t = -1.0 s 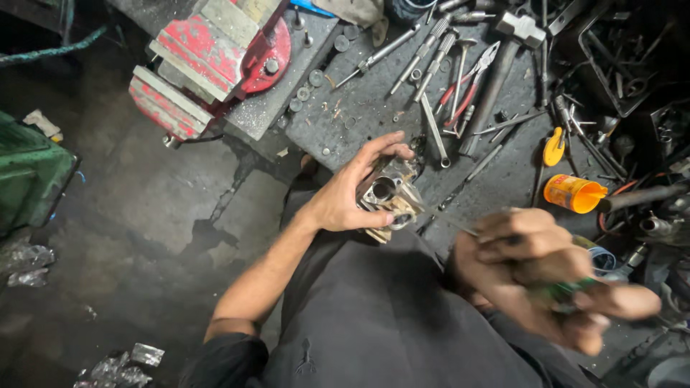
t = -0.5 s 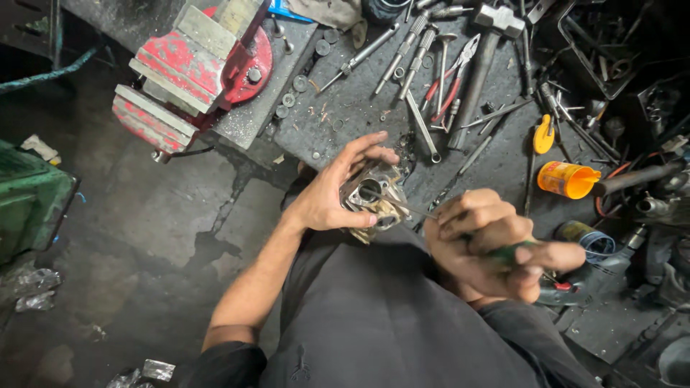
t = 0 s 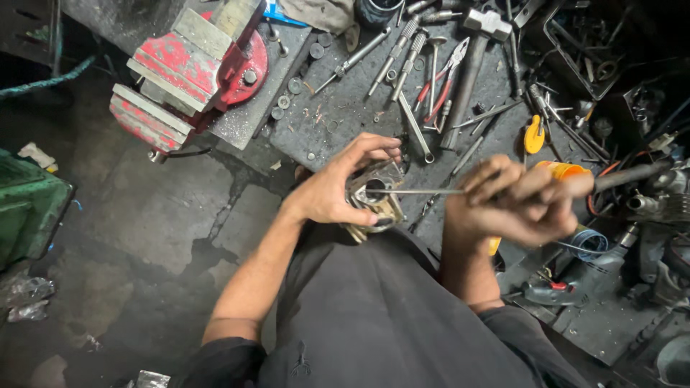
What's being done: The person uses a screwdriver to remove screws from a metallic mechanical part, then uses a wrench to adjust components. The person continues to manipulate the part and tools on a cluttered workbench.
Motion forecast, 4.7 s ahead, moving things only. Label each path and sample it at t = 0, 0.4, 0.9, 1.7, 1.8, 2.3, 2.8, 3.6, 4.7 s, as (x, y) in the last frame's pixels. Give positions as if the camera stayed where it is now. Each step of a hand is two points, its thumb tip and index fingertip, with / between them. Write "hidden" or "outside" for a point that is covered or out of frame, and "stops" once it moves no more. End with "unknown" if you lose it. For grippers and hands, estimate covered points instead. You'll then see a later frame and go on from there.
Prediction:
metal engine cylinder head: (375, 196) (315, 162) (315, 151) (317, 137) (314, 131) (377, 156) (377, 154) (368, 159) (377, 160)
green-handled screwdriver: (469, 192) (380, 214) (369, 179) (314, 175) (295, 172) (394, 125) (416, 133) (428, 141) (411, 164)
left hand: (376, 221)/(397, 143) (293, 144)/(295, 120) (289, 108)/(290, 96) (319, 152)/(312, 92) (320, 158)/(305, 95) (387, 166)/(366, 93) (396, 166)/(368, 92) (384, 176)/(360, 102) (392, 183)/(376, 105)
right hand: (575, 204)/(548, 195) (411, 249)/(409, 239) (419, 212)/(390, 191) (291, 195)/(302, 180) (263, 188)/(280, 173) (381, 115)/(385, 118) (453, 126)/(427, 145) (485, 148)/(444, 169) (449, 195)/(425, 199)

